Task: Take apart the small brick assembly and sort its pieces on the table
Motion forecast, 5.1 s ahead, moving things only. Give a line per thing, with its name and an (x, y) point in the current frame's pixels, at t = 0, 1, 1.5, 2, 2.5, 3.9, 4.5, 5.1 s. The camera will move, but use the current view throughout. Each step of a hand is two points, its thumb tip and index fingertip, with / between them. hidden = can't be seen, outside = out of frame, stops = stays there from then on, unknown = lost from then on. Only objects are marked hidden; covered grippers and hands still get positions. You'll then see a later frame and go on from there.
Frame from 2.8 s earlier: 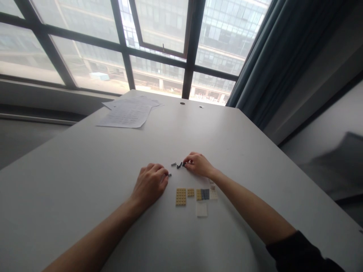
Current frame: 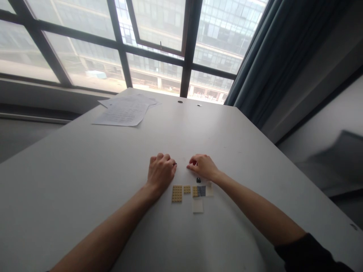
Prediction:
small black brick piece: (188, 167) (190, 172) (194, 173) (198, 174) stops
small black brick piece: (175, 164) (187, 173) (187, 172) (187, 172) (192, 174) (195, 174) stops
left hand: (176, 164)/(175, 166) (186, 172)/(187, 175) (177, 163)/(178, 164) (183, 174)/(187, 173) (190, 181)/(195, 180) (167, 168)/(165, 169) (171, 161)/(168, 161) (167, 170)/(163, 172)
right hand: (188, 166)/(190, 165) (194, 173)/(189, 174) (196, 173)/(189, 176) (202, 174)/(197, 178) (206, 176)/(201, 178) (211, 171)/(207, 171) (210, 173)/(205, 172) (172, 164)/(167, 162)

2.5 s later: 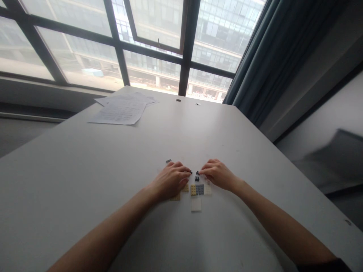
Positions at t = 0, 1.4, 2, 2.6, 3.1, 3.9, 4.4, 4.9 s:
small gray brick: (168, 161) (168, 161) (169, 160) (169, 161) (176, 160) (187, 160) (203, 165) (198, 167)
small gray brick: (165, 171) (165, 171) (165, 170) (166, 170) (163, 170) (177, 168) (186, 166) (194, 164)
left hand: (188, 179)/(193, 179) (165, 167)/(164, 168) (169, 160)/(166, 160) (165, 169)/(161, 171) (162, 174)/(160, 168) (167, 169)/(161, 169) (187, 167)/(185, 166) (193, 163)/(193, 164)
right hand: (204, 174)/(199, 176) (210, 170)/(205, 170) (209, 171)/(204, 170) (171, 162)/(165, 160) (176, 162)/(173, 159) (189, 162)/(186, 159) (205, 168)/(202, 164) (200, 165)/(197, 163)

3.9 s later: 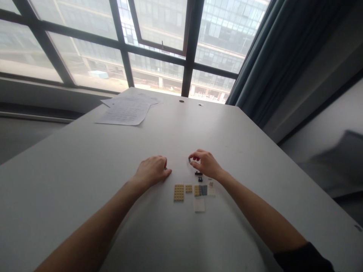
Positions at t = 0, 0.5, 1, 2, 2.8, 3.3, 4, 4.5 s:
gray studded plate: (204, 190) (204, 190) (204, 190) (204, 190) (204, 190) (204, 190) (206, 188) (245, 188)
white studded plate: (212, 190) (212, 190) (212, 190) (212, 190) (212, 190) (211, 190) (212, 188) (250, 189)
small gray brick: (190, 160) (206, 165) (200, 167) stops
small gray brick: (181, 168) (189, 167) (197, 165) (200, 169) stops
left hand: (170, 169)/(164, 170) (190, 168)/(188, 166) (195, 164)/(196, 164) (188, 157)/(187, 160) (158, 173)/(156, 173) stops
right hand: (192, 163)/(189, 159) (208, 168)/(205, 164) (202, 166)/(200, 164) (212, 164)/(210, 163) (227, 184)/(224, 184) (212, 206)/(209, 191) (202, 216)/(203, 194) (247, 206)/(243, 192)

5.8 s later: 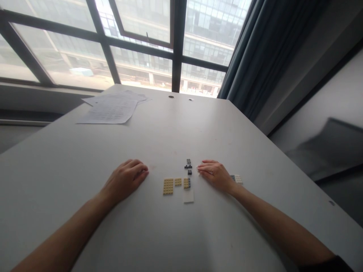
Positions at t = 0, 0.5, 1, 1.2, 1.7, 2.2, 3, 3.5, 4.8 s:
square black brick piece: (189, 172) (189, 172) (189, 172) (189, 172) (189, 172) (192, 172) (213, 171) (226, 171) (226, 171)
left hand: (148, 173)/(147, 172) (147, 173)/(147, 172) (155, 172)/(156, 169) (176, 191)/(185, 167) (186, 190)/(196, 167) (190, 190)/(199, 167) unknown
right hand: (200, 172)/(196, 171) (228, 167)/(224, 167) (237, 165)/(233, 164) (242, 169)/(238, 167) (248, 174)/(244, 172) (248, 174)/(244, 173) (247, 174)/(243, 173) (249, 174)/(245, 173) (214, 202)/(210, 180)

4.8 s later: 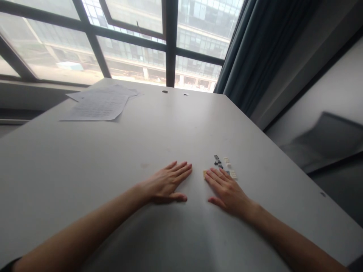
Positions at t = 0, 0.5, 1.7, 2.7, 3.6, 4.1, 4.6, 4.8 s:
large tan studded plate: (160, 184) (160, 184) (160, 184) (160, 184) (160, 184) (201, 176) (127, 204) hidden
small tan studded plate: (170, 180) (170, 180) (170, 180) (170, 180) (170, 180) (208, 172) hidden hidden
tan plate with gray edge: (180, 180) (180, 180) (180, 180) (180, 180) (180, 180) (214, 173) hidden hidden
smooth white tile: (182, 194) (182, 194) (182, 194) (182, 194) (182, 194) (211, 179) (172, 180) (154, 180)
left hand: (187, 200)/(194, 170) (216, 207)/(219, 175) (190, 249)/(204, 200) (73, 247)/(67, 164) (137, 256)/(150, 206) (139, 227)/(147, 193) (131, 205)/(118, 168) (121, 191)/(106, 165)
right hand: (208, 199)/(204, 176) (220, 192)/(217, 174) (225, 189)/(222, 173) (256, 197)/(246, 154) (199, 252)/(183, 206) (208, 190)/(203, 159) (111, 192)/(114, 165) (103, 179)/(101, 158)

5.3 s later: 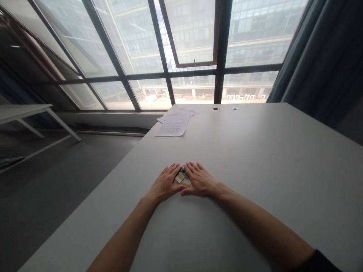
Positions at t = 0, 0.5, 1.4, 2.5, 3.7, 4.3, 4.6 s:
large tan studded plate: hidden hidden hidden (175, 179) (224, 183) (218, 177) (219, 177)
left hand: (183, 186)/(181, 166) (181, 179)/(177, 163) (182, 170)/(179, 159) (227, 258)/(235, 207) (222, 178)/(220, 162) (213, 176)/(213, 172) (214, 178)/(214, 177)
right hand: (180, 196)/(183, 166) (180, 187)/(188, 165) (210, 193)/(207, 177) outside/(245, 214) (222, 193)/(229, 165) (226, 183)/(222, 169) (226, 183)/(223, 174)

